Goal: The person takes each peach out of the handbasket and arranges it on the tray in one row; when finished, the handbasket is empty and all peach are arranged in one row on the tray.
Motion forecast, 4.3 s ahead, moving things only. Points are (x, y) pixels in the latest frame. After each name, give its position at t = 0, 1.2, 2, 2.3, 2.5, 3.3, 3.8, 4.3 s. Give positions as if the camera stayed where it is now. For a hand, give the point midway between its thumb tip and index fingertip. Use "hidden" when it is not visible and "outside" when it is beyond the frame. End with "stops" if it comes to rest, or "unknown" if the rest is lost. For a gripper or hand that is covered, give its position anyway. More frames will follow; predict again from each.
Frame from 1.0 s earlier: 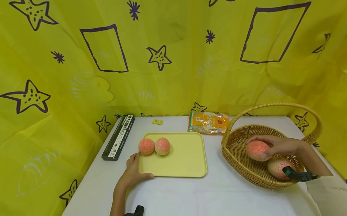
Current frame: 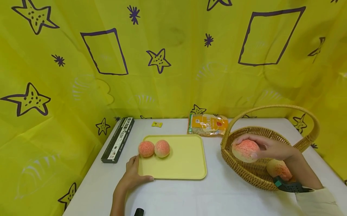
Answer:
pink peach: (246, 151) (195, 148) (184, 147) (181, 147) (179, 148) stops
right hand: (248, 150) (194, 148) (184, 145) (180, 147) stops

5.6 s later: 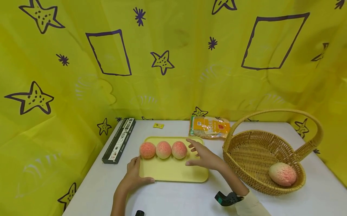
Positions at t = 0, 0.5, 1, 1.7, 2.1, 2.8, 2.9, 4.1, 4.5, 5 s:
pink peach: (282, 174) (282, 174) (282, 174) (282, 174) (280, 174) (272, 173) (272, 173) (268, 156) (266, 152) (265, 151)
right hand: (188, 151) (213, 166) (258, 157) (274, 156) (273, 161) (270, 169) (270, 169) (267, 151) (267, 148) (265, 149)

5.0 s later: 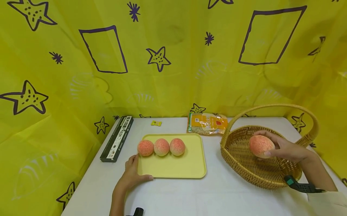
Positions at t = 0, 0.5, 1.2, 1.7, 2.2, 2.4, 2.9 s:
pink peach: (262, 146) (259, 146) (235, 147) (211, 149) (198, 148) (195, 147) (193, 147)
right hand: (262, 144) (259, 143) (235, 146) (211, 147) (198, 146) (196, 146) (195, 144)

